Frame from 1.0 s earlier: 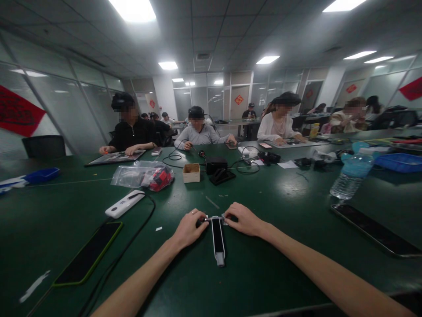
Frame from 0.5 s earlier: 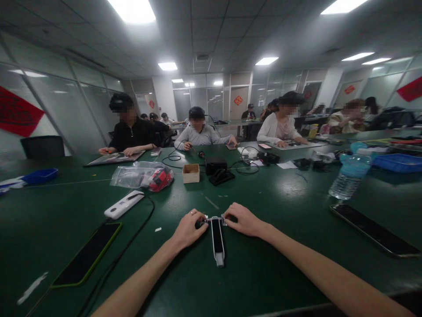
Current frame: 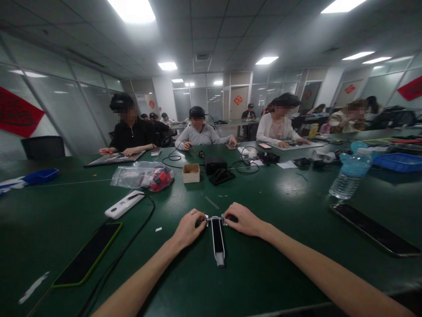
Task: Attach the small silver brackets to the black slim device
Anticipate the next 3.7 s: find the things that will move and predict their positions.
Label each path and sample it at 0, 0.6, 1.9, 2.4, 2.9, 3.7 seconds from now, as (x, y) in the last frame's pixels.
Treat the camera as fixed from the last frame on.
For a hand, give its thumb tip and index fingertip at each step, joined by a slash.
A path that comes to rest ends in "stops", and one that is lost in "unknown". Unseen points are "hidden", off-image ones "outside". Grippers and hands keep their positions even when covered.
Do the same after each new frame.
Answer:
right hand: (225, 221)/(225, 221) (226, 221)/(225, 220) (226, 221)/(225, 220) (226, 222)/(225, 220) (218, 224)/(218, 216) unknown

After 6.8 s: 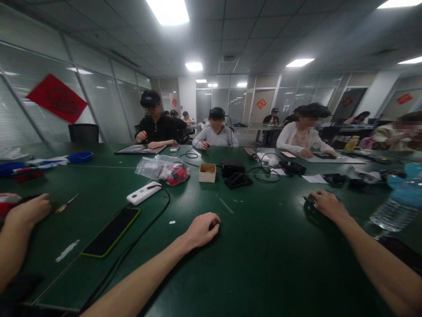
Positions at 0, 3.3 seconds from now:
right hand: (314, 198)/(309, 197) (318, 200)/(324, 204)

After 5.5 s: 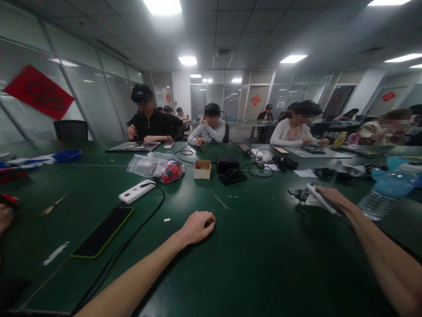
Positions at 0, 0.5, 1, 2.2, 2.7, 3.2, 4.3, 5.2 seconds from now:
slim black device with silver frame: (322, 199) (323, 199) (314, 196) (225, 242) stops
bunch of small silver brackets: (300, 195) (300, 195) (300, 195) (300, 195) (300, 195) (300, 195) (290, 191) (256, 208)
right hand: (317, 186)/(318, 197) (317, 187)/(318, 197) (303, 189)/(311, 195) (229, 221)/(227, 223) (230, 223)/(229, 222) (232, 217)/(231, 214) (284, 191)/(284, 188) (250, 210)/(252, 202)

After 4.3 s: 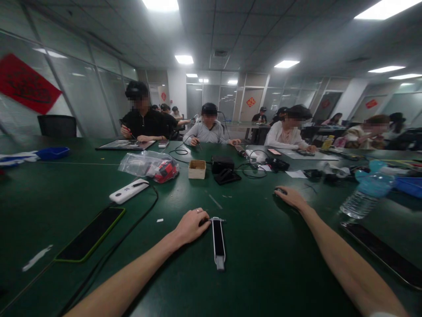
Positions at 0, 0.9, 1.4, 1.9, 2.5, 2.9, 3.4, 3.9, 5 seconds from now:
bunch of small silver brackets: (282, 191) (249, 208) (253, 209) stops
right hand: (276, 191)/(276, 188) (244, 209)/(245, 202) (261, 197)/(258, 195) unknown

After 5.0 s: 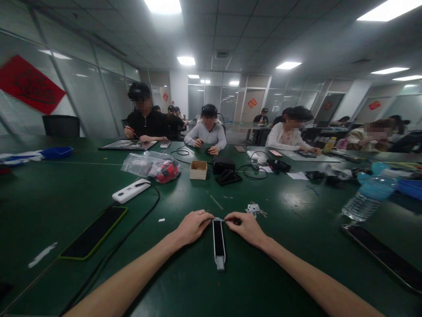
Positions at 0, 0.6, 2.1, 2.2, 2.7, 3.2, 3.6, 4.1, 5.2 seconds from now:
slim black device with silver frame: (218, 242) (219, 242) (203, 249) (203, 250) (205, 248) (216, 248) (220, 246) stops
left hand: (210, 221)/(215, 220) (209, 221)/(215, 221) (209, 229)/(222, 228) (209, 229)/(222, 229) (210, 229)/(221, 225) (209, 225)/(217, 222) stops
right hand: (227, 223)/(223, 222) (227, 222)/(224, 222) (224, 234)/(220, 233) (224, 235)/(221, 234) (223, 229)/(222, 228) (223, 225)/(220, 224) (224, 227)/(222, 224) (225, 226)/(222, 224) (268, 213)/(268, 216)

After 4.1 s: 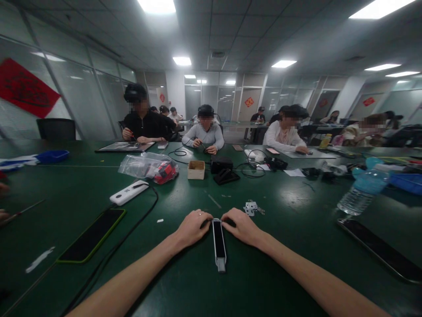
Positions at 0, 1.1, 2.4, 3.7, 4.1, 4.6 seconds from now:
right hand: (223, 224)/(221, 223) (265, 210)/(266, 213) (226, 223)/(225, 222) (265, 207)/(264, 211) (266, 211)/(265, 214) (247, 214)/(245, 214)

